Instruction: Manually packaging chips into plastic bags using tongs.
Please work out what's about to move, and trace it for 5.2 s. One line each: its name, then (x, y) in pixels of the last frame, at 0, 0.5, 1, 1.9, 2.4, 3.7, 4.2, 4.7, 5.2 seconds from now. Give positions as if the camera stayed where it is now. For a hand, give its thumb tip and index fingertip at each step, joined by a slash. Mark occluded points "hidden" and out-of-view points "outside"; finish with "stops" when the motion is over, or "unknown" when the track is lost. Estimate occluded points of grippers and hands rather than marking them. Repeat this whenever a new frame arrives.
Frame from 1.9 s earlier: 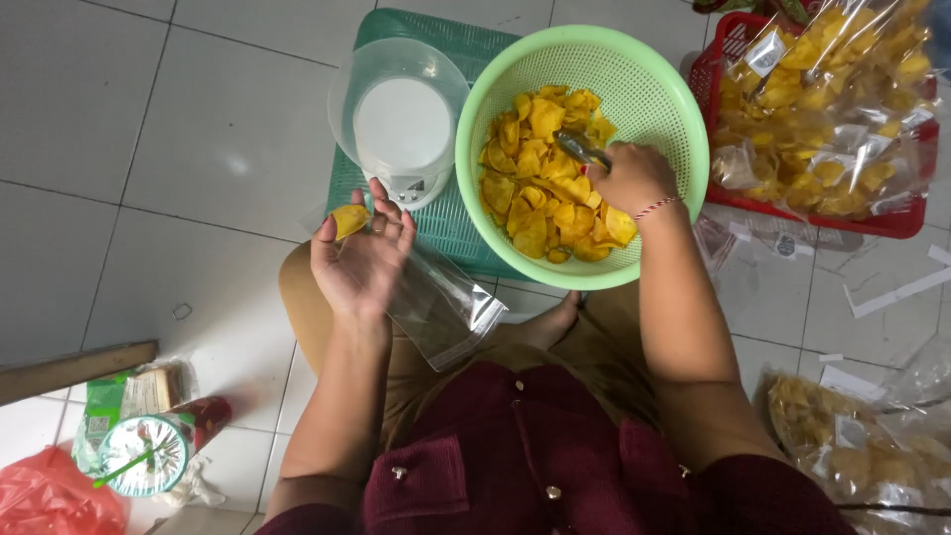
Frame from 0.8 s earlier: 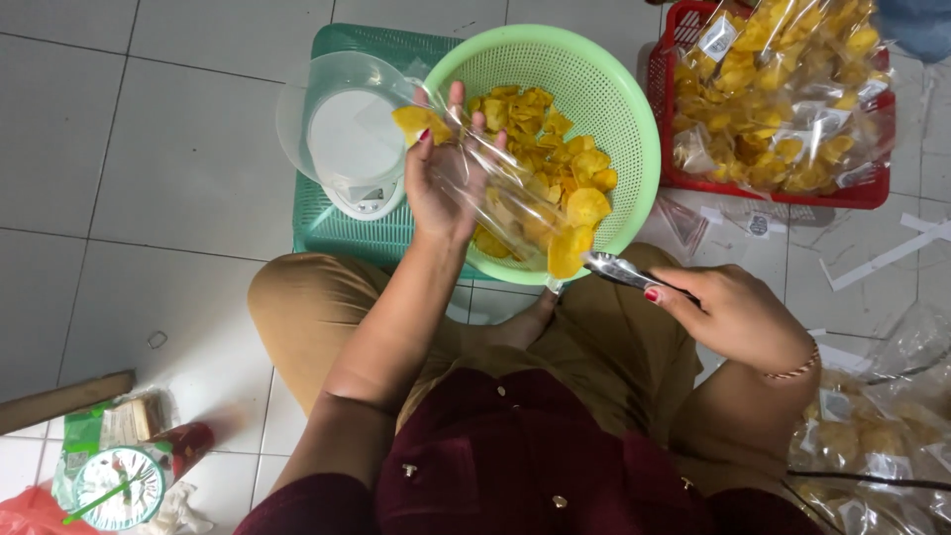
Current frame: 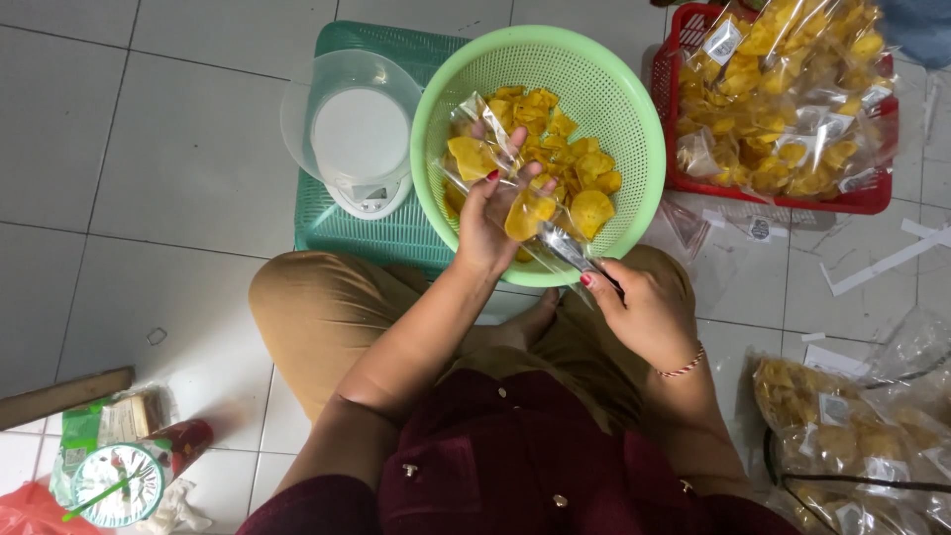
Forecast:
metal tongs: (572, 253) (561, 250) (555, 249) (553, 250) (541, 247) (626, 205) (615, 222) (607, 226) (602, 227)
clear plastic bag: (508, 196) (500, 190) (503, 190) (499, 179) (501, 183) (535, 199) (532, 193) stops
yellow chip: (525, 215) (513, 206) (514, 203) (500, 189) (487, 172) hidden hidden hidden hidden
left hand: (489, 174)/(500, 134) (494, 176)/(497, 180) (497, 173)/(516, 162) (493, 167)/(521, 155) (496, 174)/(527, 149) (499, 172)/(521, 162) (504, 164)/(508, 162) (500, 152)/(497, 156) (507, 147)/(508, 149)
right hand: (591, 278)/(594, 267) (580, 278)/(581, 271) (570, 277)/(564, 267) (575, 282)/(554, 259) (557, 280)/(542, 255) (598, 245)/(626, 199) (584, 255)/(605, 215) (575, 257)/(597, 215) (572, 257)/(594, 215)

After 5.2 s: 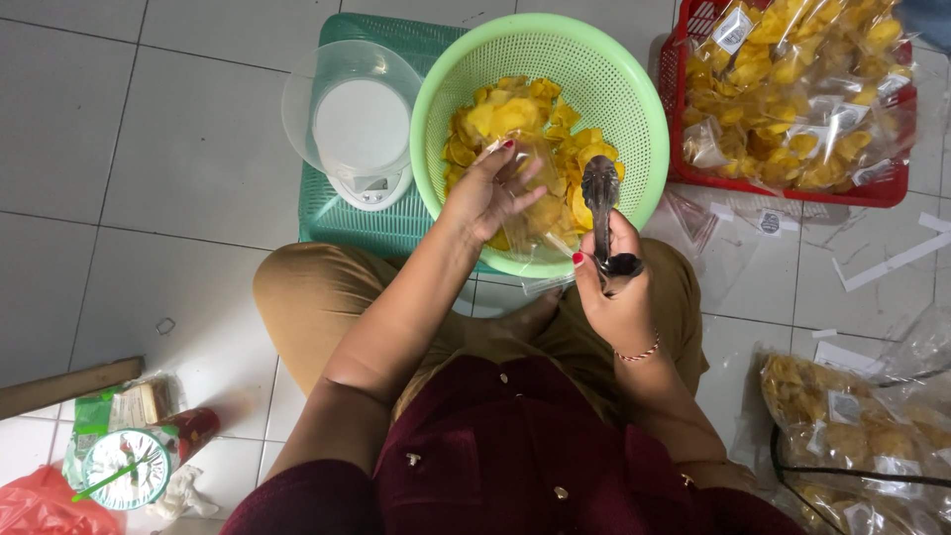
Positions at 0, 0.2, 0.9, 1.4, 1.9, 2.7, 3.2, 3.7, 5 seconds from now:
metal tongs: (606, 223) (598, 224) (592, 229) (638, 232) (603, 216) (696, 145) (537, 198) (575, 137) (571, 132)
clear plastic bag: (530, 190) (531, 187) (523, 189) (525, 178) (510, 192) (499, 202) (405, 292) (404, 300) (401, 304)
left hand: (511, 142)/(512, 145) (522, 140)/(522, 142) (518, 129)/(524, 134) (436, 120)/(482, 92) (457, 117)/(452, 94) (411, 115)/(409, 100) (285, 204)/(295, 187) (295, 214)/(303, 197) (301, 222)/(307, 205)
right hand: (575, 253)/(599, 211) (572, 256)/(593, 212) (569, 259)/(587, 214) (586, 269)/(596, 212) (574, 266)/(607, 190) (653, 219)/(692, 131) (534, 238)/(560, 169) (585, 154)/(600, 133) (582, 155)/(599, 143)

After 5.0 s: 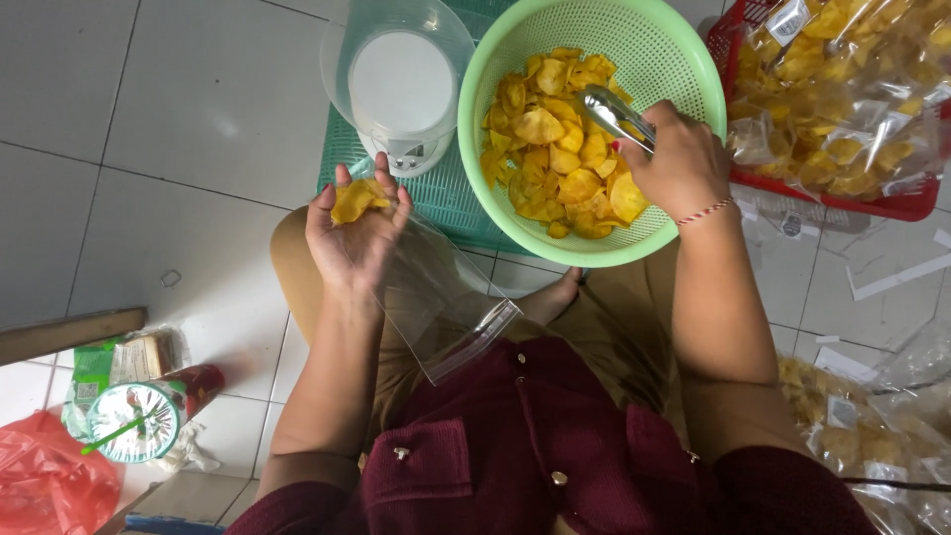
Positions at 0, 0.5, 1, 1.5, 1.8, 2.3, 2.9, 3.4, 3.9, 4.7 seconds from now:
metal tongs: (618, 117) (577, 146) (582, 155) (589, 139) (590, 158) (573, 79) (567, 120) (553, 97) (579, 174) (555, 101)
right hand: (628, 144)/(646, 132) (590, 167)/(607, 154) (593, 180)/(611, 163) (601, 159)/(617, 148) (604, 178)/(616, 163) (593, 92)/(626, 105) (586, 131)/(590, 127) (564, 111)/(587, 106) (601, 183)/(602, 174) (564, 115)/(567, 89)

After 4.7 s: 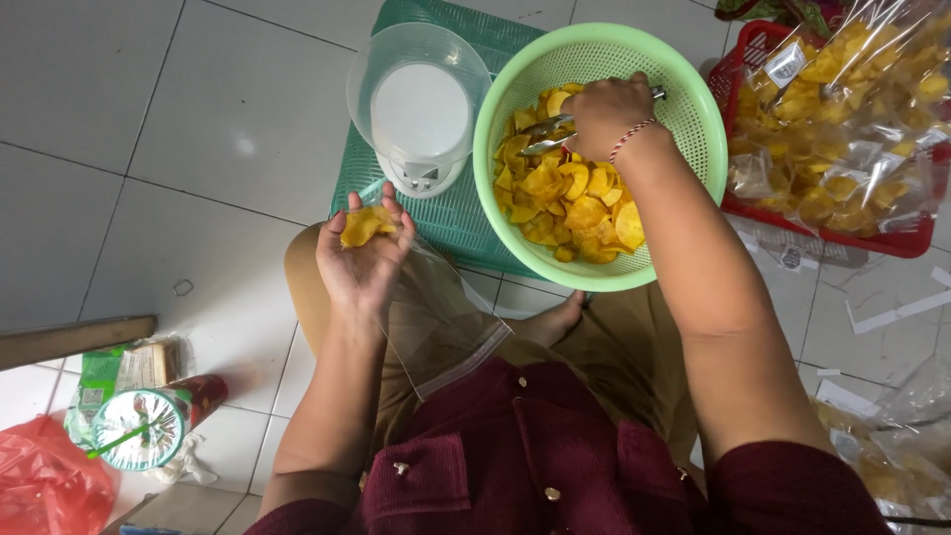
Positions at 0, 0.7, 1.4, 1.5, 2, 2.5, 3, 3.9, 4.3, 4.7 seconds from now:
metal tongs: (565, 129) (612, 142) (762, 280) (741, 268) (703, 243) (683, 240) (674, 273) (718, 262) (642, 167) (628, 110)
clear plastic bag: (425, 300) (454, 275) (588, 179) (588, 183) (588, 186) (584, 188) (574, 176) (559, 184) (471, 234) (426, 263)
yellow chip: hidden (544, 146) (650, 240) (634, 231) (602, 199) (594, 198) (568, 175) (530, 154) (444, 192) (387, 214)
left hand: (345, 215)/(351, 200) (361, 162)/(367, 142) (524, 100)/(515, 76) (532, 112)/(521, 78) (554, 145)/(560, 125) (556, 149)/(560, 144) (528, 131)/(563, 97) (486, 124)/(516, 90) (394, 169)/(406, 157) (330, 199)/(347, 184)
right hand: (573, 143)/(577, 119) (626, 159)/(621, 132) (747, 288)/(772, 260) (729, 274)/(750, 251) (684, 251)/(699, 222) (679, 247)/(695, 227) (683, 309)/(687, 277) (730, 310)/(731, 265) (653, 197)/(667, 164) (636, 131)/(651, 98)

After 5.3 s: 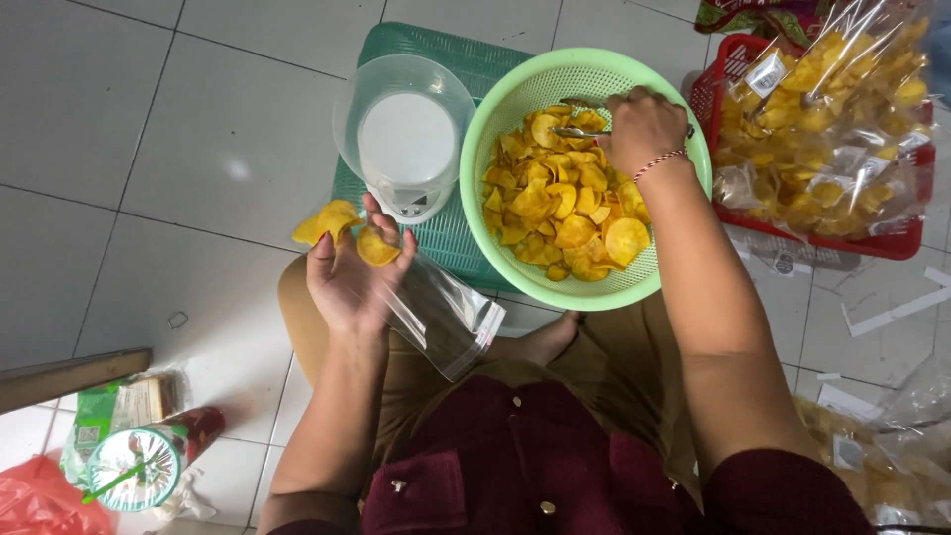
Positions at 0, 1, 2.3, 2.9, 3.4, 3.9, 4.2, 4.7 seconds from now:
metal tongs: (591, 119) (588, 131) (702, 288) (665, 265) (649, 269) (641, 259) (634, 255) (735, 250)
clear plastic bag: (416, 291) (415, 292) (561, 189) (565, 197) (566, 203) (565, 199) (571, 206) (554, 203)
yellow chip: (377, 247) (378, 245) (535, 157) (548, 173) (550, 178) (546, 176) hidden hidden
yellow chip: hidden hidden (636, 257) (572, 199) (572, 201) (561, 194) (563, 197) (529, 185)
left hand: (328, 237)/(348, 203) (328, 235)/(357, 199) (511, 133)/(536, 108) (527, 152)/(550, 128) (528, 159)/(557, 135) (529, 159)/(556, 132) (542, 171)/(566, 145) (501, 156)/(525, 133)
right hand: (602, 138)/(618, 107) (597, 144)/(603, 117) (707, 312)/(728, 275) (667, 288)/(683, 259) (658, 294)/(667, 267) (657, 286)/(666, 256) (641, 278)/(648, 249) (737, 289)/(712, 296)

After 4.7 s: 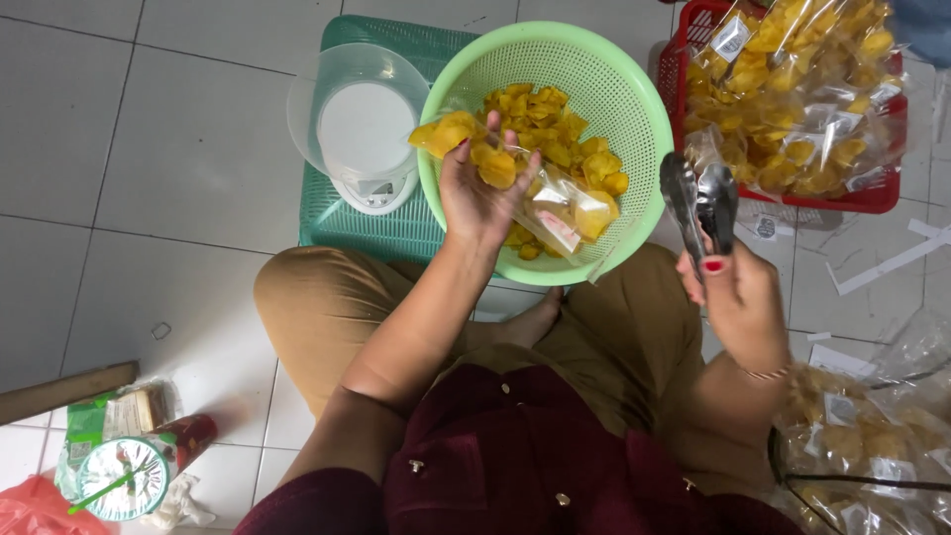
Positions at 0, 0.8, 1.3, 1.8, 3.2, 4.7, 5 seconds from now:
metal tongs: (701, 215) (622, 200) (622, 220) (673, 171) (585, 163) (550, 161) (578, 174)
clear plastic bag: (523, 184) (533, 192) (523, 197) (485, 223) (395, 288) (403, 287) (404, 281)
left hand: (465, 141)/(488, 116) (508, 166)/(500, 147) (445, 136)/(475, 108) (398, 141)/(411, 127) (298, 210)/(326, 192) (297, 217)/(312, 193) (294, 212)/(306, 186)
right hand: (705, 254)/(684, 264) (586, 231)/(608, 187) (580, 250)/(599, 197) (669, 226)/(660, 196) (597, 181)/(604, 168) (565, 181)/(573, 176) (588, 194)/(597, 185)

